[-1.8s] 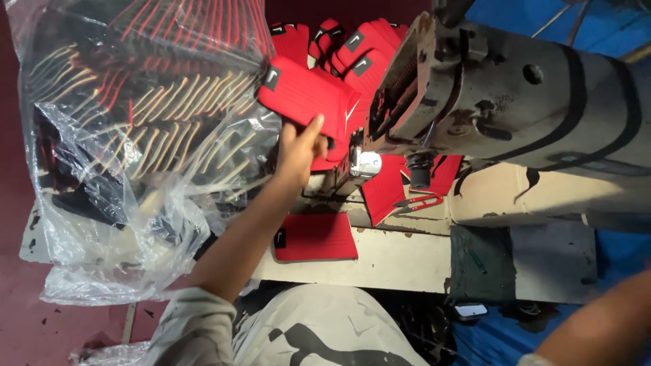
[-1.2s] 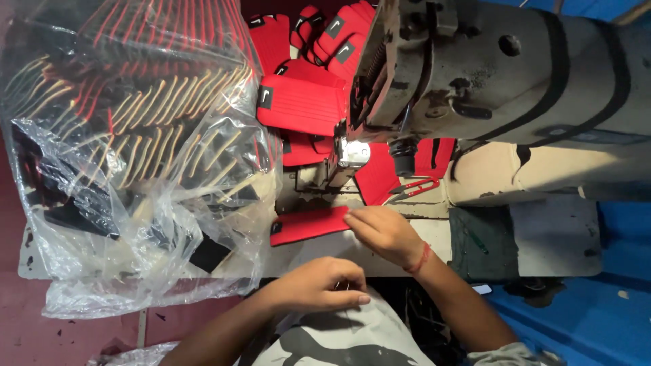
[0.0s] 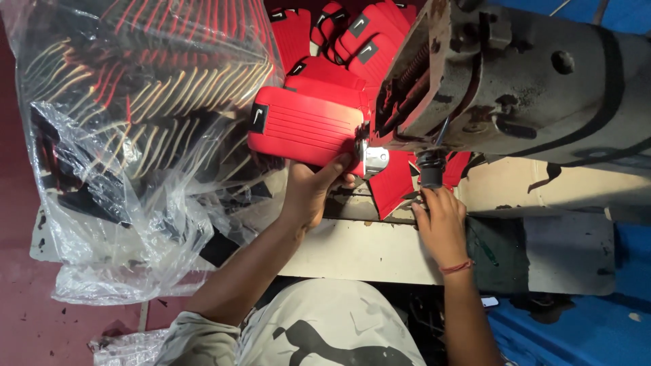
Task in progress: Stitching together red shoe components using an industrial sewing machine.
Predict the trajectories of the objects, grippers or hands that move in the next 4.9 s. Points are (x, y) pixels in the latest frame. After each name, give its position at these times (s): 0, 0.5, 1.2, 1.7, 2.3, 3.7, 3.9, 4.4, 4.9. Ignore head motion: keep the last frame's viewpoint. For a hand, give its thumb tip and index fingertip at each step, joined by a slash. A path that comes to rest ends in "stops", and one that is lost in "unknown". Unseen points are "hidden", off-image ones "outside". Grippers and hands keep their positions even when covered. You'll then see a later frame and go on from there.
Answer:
red shoe tongue with black label: (305, 128) (304, 116) (302, 115) (300, 112) (305, 123) (341, 223) (341, 220) (337, 215) (335, 207)
left hand: (341, 163)/(344, 153) (345, 139)/(347, 142) (329, 124)/(337, 123) (324, 116)/(328, 107) (327, 130)/(330, 127) (312, 282)/(298, 244) (286, 219)/(292, 194) (320, 186)/(317, 163) (317, 174)/(317, 155)
right hand: (414, 207)/(422, 189) (416, 202)/(421, 189) (436, 196)/(433, 179) (422, 158)/(432, 158) (406, 153)/(417, 153) (371, 230)/(374, 198) (367, 227)/(375, 192) (361, 224)/(369, 188) (360, 215)/(367, 180)

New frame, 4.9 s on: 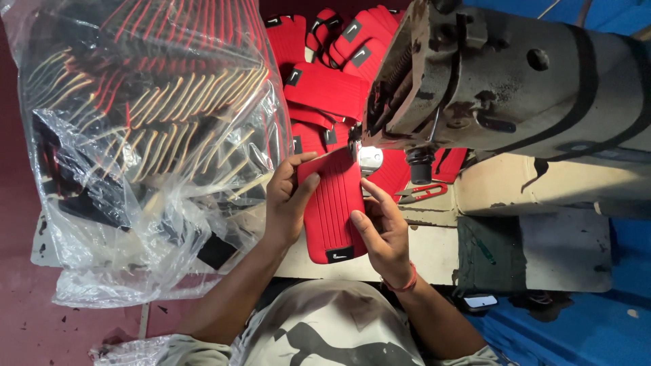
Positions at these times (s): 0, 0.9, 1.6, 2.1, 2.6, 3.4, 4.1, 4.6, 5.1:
red shoe tongue with black label: (332, 206) (392, 196) (394, 184) (391, 169) (390, 153) (390, 151) (323, 124) (325, 129) (320, 128)
left hand: (313, 175)/(313, 156) (352, 188)/(350, 166) (346, 180)/(345, 177) (341, 161)/(337, 145) (342, 132)/(337, 118) (343, 124)/(341, 134) (333, 162)/(332, 152) (321, 164)/(325, 157) (317, 146)/(331, 139)
right hand: (356, 214)/(363, 179) (424, 208)/(440, 177) (424, 193)/(438, 162) (425, 171)/(433, 152) (431, 147)/(432, 142) (420, 148)/(424, 139) (355, 216)/(358, 196) (349, 220)/(351, 207) (349, 222)/(350, 211)

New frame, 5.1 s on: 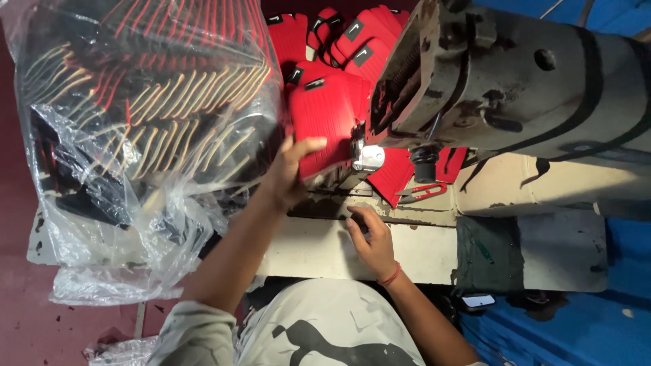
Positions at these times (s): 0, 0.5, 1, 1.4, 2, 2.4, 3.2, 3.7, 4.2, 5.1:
red shoe tongue with black label: (323, 126) (307, 169) (308, 163) (306, 148) (306, 126) (310, 128) (309, 127) (312, 111) (311, 198) (390, 200)
left hand: (320, 145)/(334, 137) (331, 183)/(322, 164) (333, 174)/(322, 154) (333, 160)/(323, 142) (330, 133)/(318, 118) (315, 133)/(314, 120) (294, 133)/(299, 130) (298, 117)/(292, 106) (310, 224)/(324, 221) (353, 184)/(350, 165)
right hand: (349, 221)/(350, 210) (347, 221)/(354, 221) (347, 220)/(350, 214) (347, 222)/(348, 210) (347, 219)/(348, 208) (346, 219)/(347, 209) (346, 220)/(347, 210) (346, 219)/(347, 209) (372, 225)/(364, 200) (419, 222)/(438, 189)

